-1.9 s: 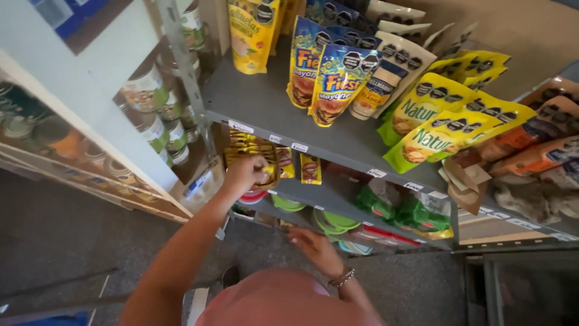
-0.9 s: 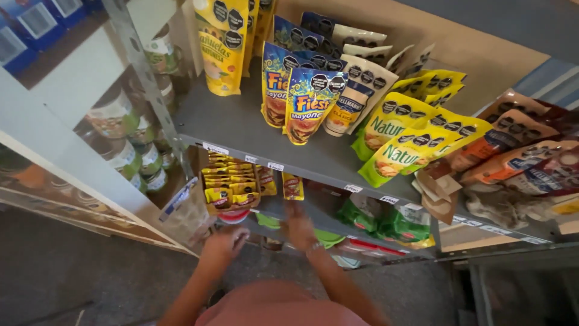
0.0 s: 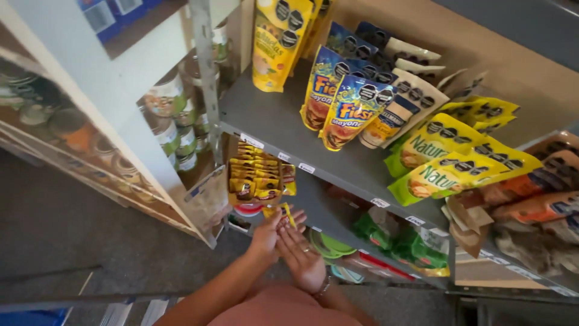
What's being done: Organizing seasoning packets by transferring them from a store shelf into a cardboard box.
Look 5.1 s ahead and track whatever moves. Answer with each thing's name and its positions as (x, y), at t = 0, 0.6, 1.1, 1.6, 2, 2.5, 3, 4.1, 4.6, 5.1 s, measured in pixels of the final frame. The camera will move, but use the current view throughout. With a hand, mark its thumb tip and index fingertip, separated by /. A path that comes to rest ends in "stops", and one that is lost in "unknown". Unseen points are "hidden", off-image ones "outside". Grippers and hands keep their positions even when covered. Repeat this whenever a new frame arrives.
yellow seasoning packet: (288, 216) (248, 184) (251, 182) hidden hidden hidden hidden hidden hidden hidden
yellow seasoning packet: (288, 179) (288, 179) (288, 179) (288, 179) (288, 179) (288, 179) (288, 179) (287, 180) (300, 184) (264, 187)
left hand: (279, 210)/(293, 207) (253, 181)/(252, 174) (255, 178)/(257, 170) (260, 189)/(255, 182) (245, 189)/(245, 189) (246, 200)/(245, 206) (250, 194)/(247, 199) (245, 204)/(251, 203) (250, 189)/(254, 190) (247, 189)/(249, 190)
right hand: (284, 251)/(275, 238) (297, 261)/(286, 252) (291, 263)/(285, 252) (289, 263)/(285, 254) (257, 240)/(257, 224) (255, 203)/(254, 199) (246, 202)/(252, 203) (289, 186)/(301, 197) (305, 186)/(311, 186) (269, 183)/(264, 180)

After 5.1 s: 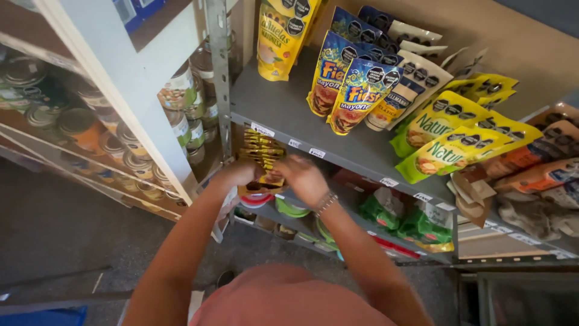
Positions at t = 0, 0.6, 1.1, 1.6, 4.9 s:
small cardboard box of yellow packets: (261, 163) (258, 161) (256, 162) (256, 164) (332, 169)
left hand: (256, 178)/(257, 179) (263, 189)/(255, 183) (257, 174)/(254, 178) (245, 196)/(226, 189) outside
right hand: (280, 170)/(274, 167) (260, 178)/(261, 166) (265, 175)/(262, 172) (277, 176)/(283, 183) (540, 319)/(448, 275)

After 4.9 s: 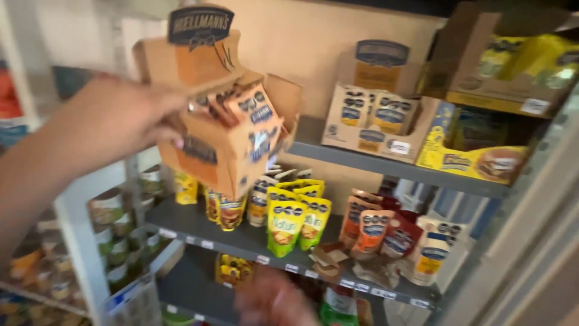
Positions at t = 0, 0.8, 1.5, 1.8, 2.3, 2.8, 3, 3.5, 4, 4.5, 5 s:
Hellmann's cardboard display box: (222, 122) outside (207, 322) (208, 307) (210, 305) (198, 295) (198, 295) (199, 296) (200, 304) (200, 303) (199, 298)
orange Hellmann's sachet: (256, 113) outside outside (214, 319) (218, 312) (207, 301) (207, 301) (207, 302) (209, 312) (211, 313) hidden
left hand: (178, 135)/(185, 126) outside (167, 313)/(170, 312) (171, 298)/(191, 286) (188, 293)/(202, 269) (181, 280)/(192, 266) (182, 282)/(184, 275) (207, 265)/(209, 261) (205, 258)/(204, 256) (202, 263)/(198, 264) (202, 265)/(195, 269)
right hand: (283, 287)/(247, 282) outside outside outside outside outside outside outside (237, 282)/(241, 282) (233, 294)/(234, 296) (209, 278)/(226, 280)

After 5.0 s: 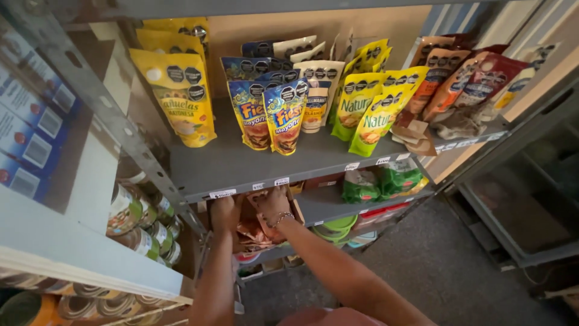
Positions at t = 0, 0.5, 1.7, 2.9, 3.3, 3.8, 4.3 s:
left hand: (241, 192)/(234, 199) (241, 189)/(234, 200) (238, 185)/(230, 186) (239, 247)/(218, 233) (235, 259)/(231, 230) (257, 240)/(256, 225) (276, 223)/(278, 220)
right hand: (256, 199)/(271, 192) (270, 206)/(273, 196) (268, 202)/(266, 197) (267, 257)/(264, 244) (261, 246)/(256, 241) (298, 283)/(298, 282) (355, 266)/(357, 266)

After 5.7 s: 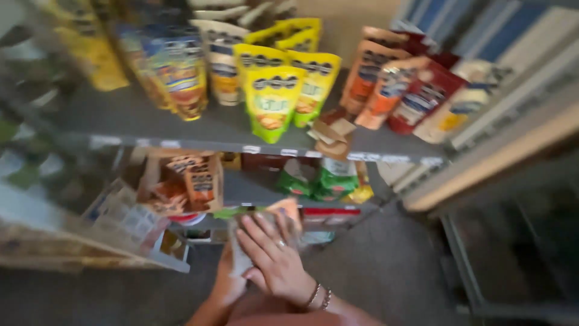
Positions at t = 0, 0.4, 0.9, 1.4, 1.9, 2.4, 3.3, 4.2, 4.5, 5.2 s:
gray cleaning cloth: (253, 237) (267, 229) (272, 264) (300, 280) (307, 263) (277, 263) (281, 253) (305, 239) (203, 221) (274, 213)
orange Hellmann's sachet: (282, 217) (247, 247) (254, 213) (274, 192) stops
orange Hellmann's sachet: (202, 187) (202, 187) (202, 187) (202, 187) (202, 187) (202, 187) (202, 187) (180, 185) (250, 201) (239, 214)
left hand: (248, 236)/(255, 233) (233, 242)/(244, 235) (249, 212)/(251, 209) (271, 200)/(265, 187) (168, 213)/(181, 199) (202, 194)/(199, 198) (272, 229)/(273, 233) (165, 178)/(171, 177) (214, 222)/(221, 214) (211, 216)/(230, 210)
right hand: (246, 276)/(240, 233) (274, 220)/(267, 219) (275, 237)/(269, 255) (316, 264)/(299, 261) (322, 255)/(316, 251) (298, 254)/(294, 244) (311, 247)/(289, 239) (306, 264)/(314, 240) (207, 252)/(207, 214) (266, 219)/(272, 212)

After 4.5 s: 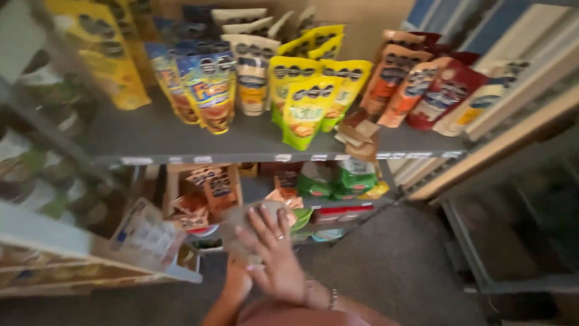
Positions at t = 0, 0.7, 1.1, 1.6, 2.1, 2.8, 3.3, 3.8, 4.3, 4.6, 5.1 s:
gray cleaning cloth: (249, 231) (302, 215) (338, 246) (345, 262) (333, 256) (334, 252) (261, 230) (298, 226) (342, 253) (357, 259) (356, 257)
orange Hellmann's sachet: (276, 205) (269, 218) (275, 212) (263, 186) (266, 190) (266, 190) (266, 190) (266, 190) (266, 190) hidden hidden
orange Hellmann's sachet: (220, 188) (220, 188) (220, 188) (220, 188) (227, 193) (208, 199) (240, 221) (270, 242) (283, 203) (264, 192) (267, 189)
left hand: (244, 229)/(248, 220) (245, 224)/(260, 216) (272, 209)/(271, 209) (268, 196)/(267, 184) (221, 188)/(225, 183) (203, 190)/(207, 190) (252, 246)/(256, 234) (242, 229)/(256, 225) (281, 192)/(275, 191) (281, 187)/(278, 182) (263, 199)/(259, 190)
right hand: (256, 261)/(250, 224) (295, 220)/(298, 214) (332, 250)/(333, 242) (358, 270)/(356, 253) (349, 248)/(340, 244) (334, 264)/(343, 247) (270, 248)/(260, 215) (295, 235)/(297, 228) (339, 263)/(340, 252) (354, 264)/(353, 255) (377, 255)/(359, 246)

